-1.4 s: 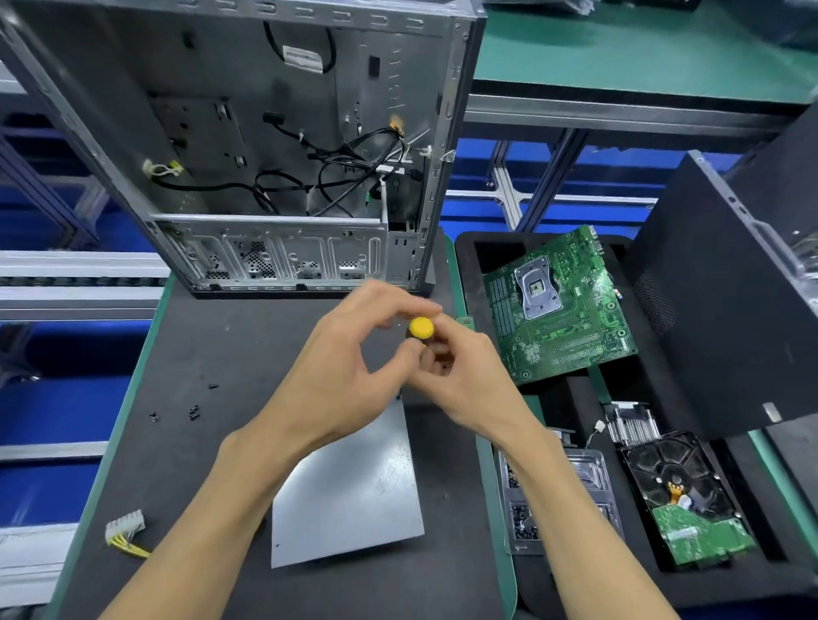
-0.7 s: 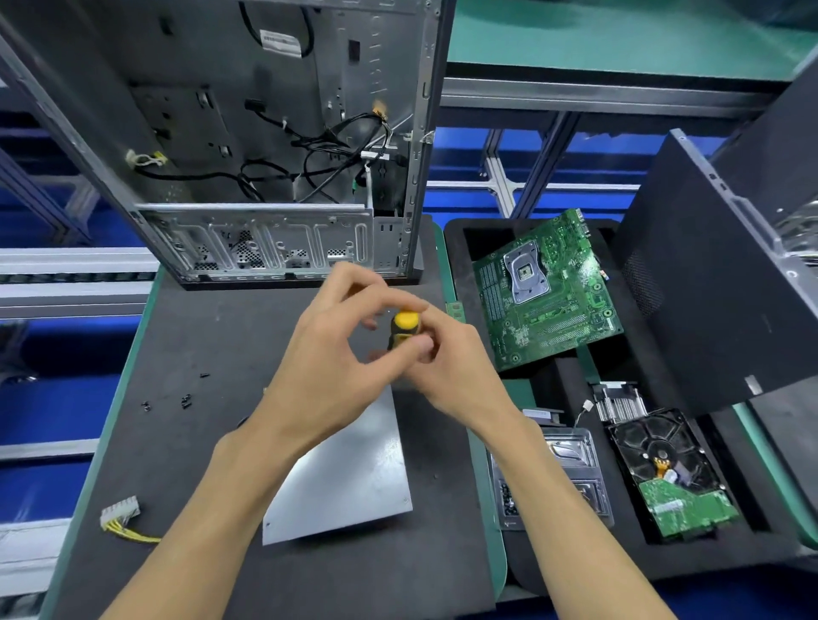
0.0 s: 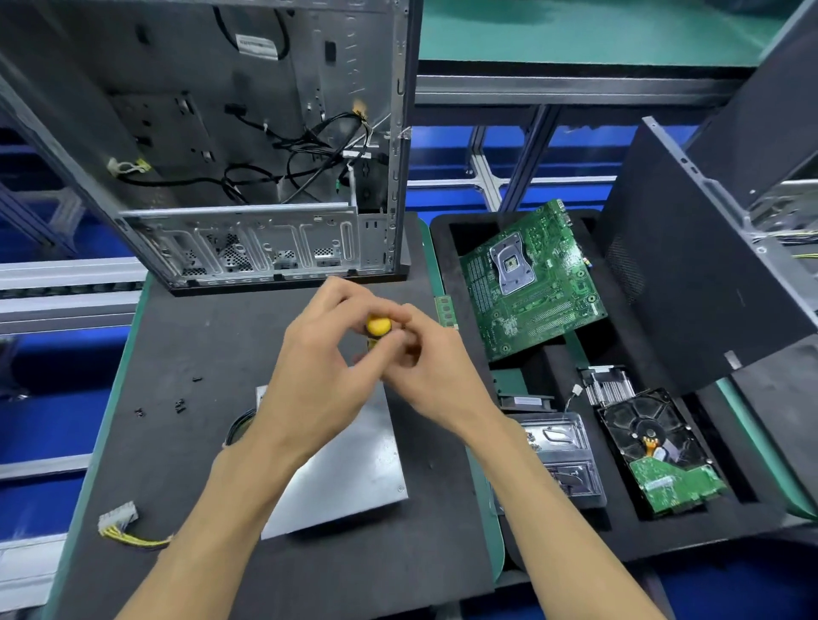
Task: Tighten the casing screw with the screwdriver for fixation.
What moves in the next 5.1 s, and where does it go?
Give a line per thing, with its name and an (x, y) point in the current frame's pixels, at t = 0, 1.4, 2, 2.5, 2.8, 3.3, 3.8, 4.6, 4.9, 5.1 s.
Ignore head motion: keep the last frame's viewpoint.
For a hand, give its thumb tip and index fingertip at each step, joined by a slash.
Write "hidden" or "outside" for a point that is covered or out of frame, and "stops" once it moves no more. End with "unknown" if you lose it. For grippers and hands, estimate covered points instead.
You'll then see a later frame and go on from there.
yellow and black screwdriver: (378, 329) (557, 346) (711, 450) (704, 447) (698, 438) (691, 430) (618, 380) (399, 337) (343, 335) (323, 339)
left hand: (397, 336)/(406, 312) (443, 351)/(470, 345) (567, 462)/(572, 462) (544, 454)/(557, 465) (576, 434)/(580, 429) (578, 431)/(575, 434) (538, 388)/(543, 388) (313, 378)/(319, 374) (254, 357)/(265, 358) (234, 347)/(244, 353)
right hand: (362, 355)/(368, 327) (555, 323)/(535, 345) (717, 421)/(698, 445) (701, 420)/(689, 444) (696, 411)/(684, 436) (689, 403)/(678, 426) (617, 363)/(605, 374) (403, 317)/(377, 333) (346, 320)/(316, 329) (328, 326)/(297, 332)

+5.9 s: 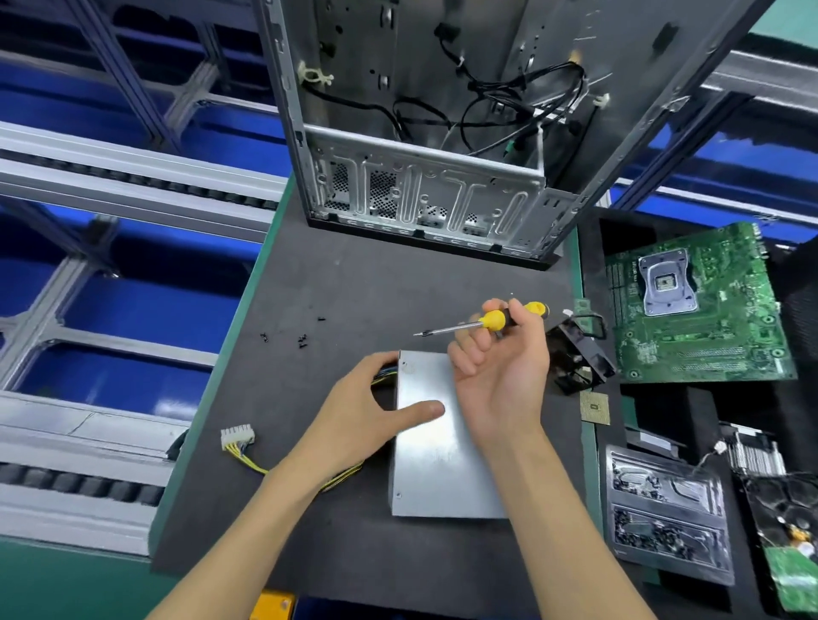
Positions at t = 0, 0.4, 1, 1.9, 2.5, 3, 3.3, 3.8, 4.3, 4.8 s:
yellow and black screwdriver: (493, 320) (483, 316) (485, 316) (487, 327) (507, 350) (435, 328) (372, 318) (356, 354) (369, 379) (369, 379)
grey metal power supply with cables: (445, 437) (446, 436) (452, 438) (453, 442) (457, 444) (457, 444) (457, 444) (457, 444) (471, 445) (483, 456)
small black casing screw: (418, 334) (401, 345) (398, 337) (393, 353) (409, 370) hidden hidden hidden (304, 411) (304, 411)
left hand: (441, 409)/(415, 355) (430, 389)/(423, 355) (460, 407)/(421, 354) (437, 371)/(433, 360) (374, 335)/(398, 332) (398, 358)/(399, 357) (345, 345)/(348, 345) (335, 371)/(336, 365) (411, 503)/(412, 403) (431, 523)/(414, 414)
right hand: (498, 300)/(483, 314) (489, 296)/(472, 311) (492, 295)/(474, 307) (491, 304)/(474, 318) (512, 323)/(491, 338) (431, 295)/(411, 322) (393, 292)/(378, 319) (459, 304)/(448, 317) (514, 340)/(499, 336) (531, 360)/(496, 362)

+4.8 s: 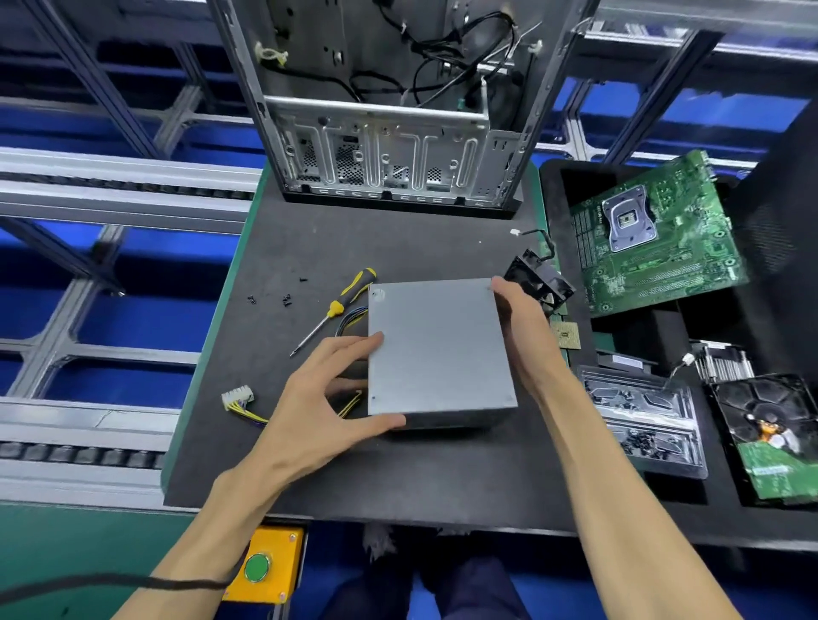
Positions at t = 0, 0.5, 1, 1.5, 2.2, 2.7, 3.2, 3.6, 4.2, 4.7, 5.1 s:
grey metal power supply with cables: (438, 350) (450, 370) (450, 354) (431, 351) (435, 366) (444, 390) (433, 394) stops
left hand: (401, 420)/(382, 333) (403, 329)/(389, 312) (368, 289)/(390, 305) (364, 308)/(385, 296) (365, 309)/(397, 340) (395, 379)/(387, 349) (396, 384)/(387, 334) (397, 356)/(377, 333) (405, 329)/(395, 311) (400, 323)/(399, 312) (314, 331)/(321, 316)
right hand: (486, 279)/(457, 288) (481, 309)/(489, 339) (475, 141)/(441, 150) (382, 175)/(391, 224) (369, 246)/(394, 273) (440, 282)/(438, 293) (418, 295)/(429, 327) (390, 309)/(397, 323) (392, 322)/(384, 321) (390, 315)/(388, 320) (380, 294)/(418, 324)

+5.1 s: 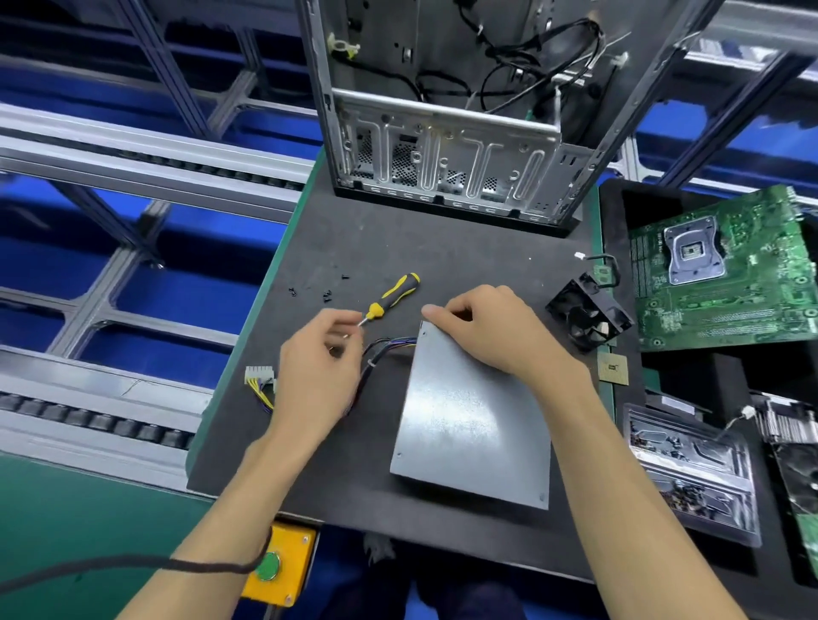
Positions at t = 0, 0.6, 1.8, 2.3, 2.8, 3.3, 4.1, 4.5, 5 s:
yellow and black screwdriver: (378, 308) (377, 307) (452, 225) (447, 222) (523, 237) (598, 237) (479, 281) (454, 362) (433, 389)
grey metal power supply with cables: (476, 415) (472, 419) (472, 419) (472, 419) (477, 420) (467, 417) (467, 417) (467, 417) (463, 435)
small black casing screw: hidden hidden (409, 280) (404, 281) (465, 286) (528, 289) (428, 374) (410, 459) (398, 479)
left hand: (355, 333)/(363, 319) (353, 334)/(351, 323) (250, 290)/(281, 274) (324, 301)/(333, 298) (418, 351)/(410, 358) (427, 285)/(432, 294) (383, 365)/(385, 337) (413, 496)/(404, 401) (403, 475)/(398, 407)
right hand: (426, 304)/(461, 339) (416, 292)/(403, 294) (456, 180)/(448, 206) (454, 173)/(445, 203) (540, 189)/(526, 216) (621, 182)/(601, 210) (474, 244)/(477, 262) (442, 320)/(445, 341) (415, 359)/(419, 375)

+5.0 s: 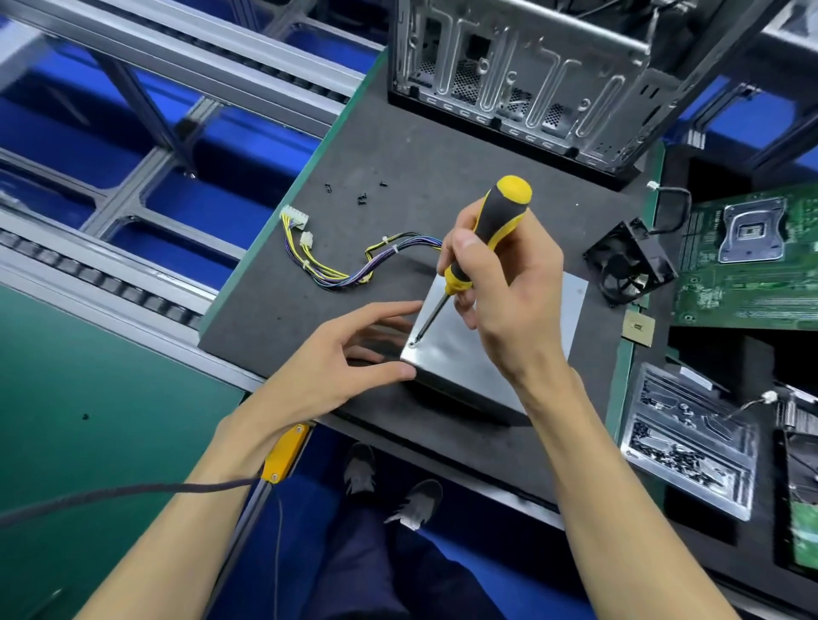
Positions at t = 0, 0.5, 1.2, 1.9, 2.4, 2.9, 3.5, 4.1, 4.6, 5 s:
yellow and black screwdriver: (470, 256) (467, 255) (443, 262) (439, 234) hidden hidden (459, 271) (525, 274) (538, 278) (543, 279)
grey metal power supply with cables: (476, 352) (470, 351) (533, 340) stops
left hand: (411, 369)/(418, 305) (411, 367)/(421, 304) (362, 230)/(380, 216) (473, 245)/(484, 257) (512, 233)/(486, 303) (493, 209)/(444, 321) (469, 184)/(463, 273) (386, 300)/(404, 301) (427, 327)/(428, 318) (419, 320)/(434, 327)
right hand: (457, 224)/(459, 236) (447, 230)/(450, 246) (401, 265)/(421, 281) (381, 281)/(376, 277) (408, 299)/(393, 286) (400, 325)/(395, 334) (389, 300)/(408, 326) (450, 256)/(485, 305) (467, 254)/(496, 308) (466, 258)/(497, 312)

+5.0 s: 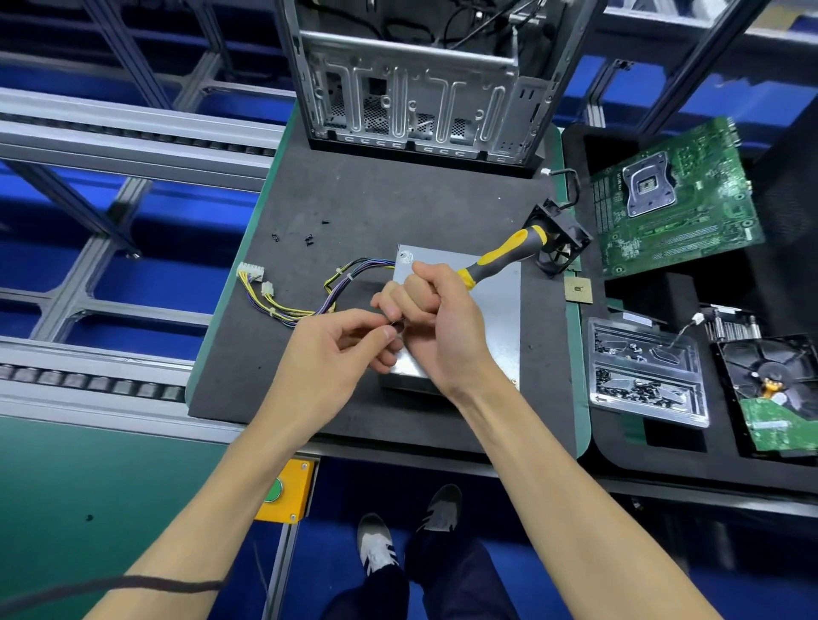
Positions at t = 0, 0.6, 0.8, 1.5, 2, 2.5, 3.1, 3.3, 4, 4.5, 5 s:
yellow and black screwdriver: (476, 271) (494, 277) (489, 252) (543, 223) (490, 198) (478, 184) (503, 194) (517, 211) (484, 167) (432, 196) (433, 201)
grey metal power supply with cables: (488, 320) (488, 320) (488, 320) (456, 319) (448, 319) (448, 319) (447, 321) (424, 324) (419, 319) stops
small black casing screw: hidden hidden hidden (470, 298) (416, 237) (415, 213) hidden hidden hidden hidden hidden
left hand: (384, 333)/(399, 335) (400, 338)/(408, 338) (395, 325)/(405, 328) (377, 305)/(387, 299) (380, 257)/(384, 248) (374, 269)/(379, 264) (363, 282)/(366, 278) (330, 239)/(332, 238) (326, 240)/(328, 232) (347, 262)/(347, 253) (357, 268)/(359, 264)
right hand: (409, 270)/(446, 308) (429, 268)/(459, 315) (452, 239)/(436, 269) (546, 190)/(530, 222) (472, 200)/(472, 198) (458, 187)/(458, 181) (485, 202)/(482, 205) (496, 219)/(494, 221) (456, 170)/(454, 176) (418, 192)/(416, 202) (423, 196)/(419, 203)

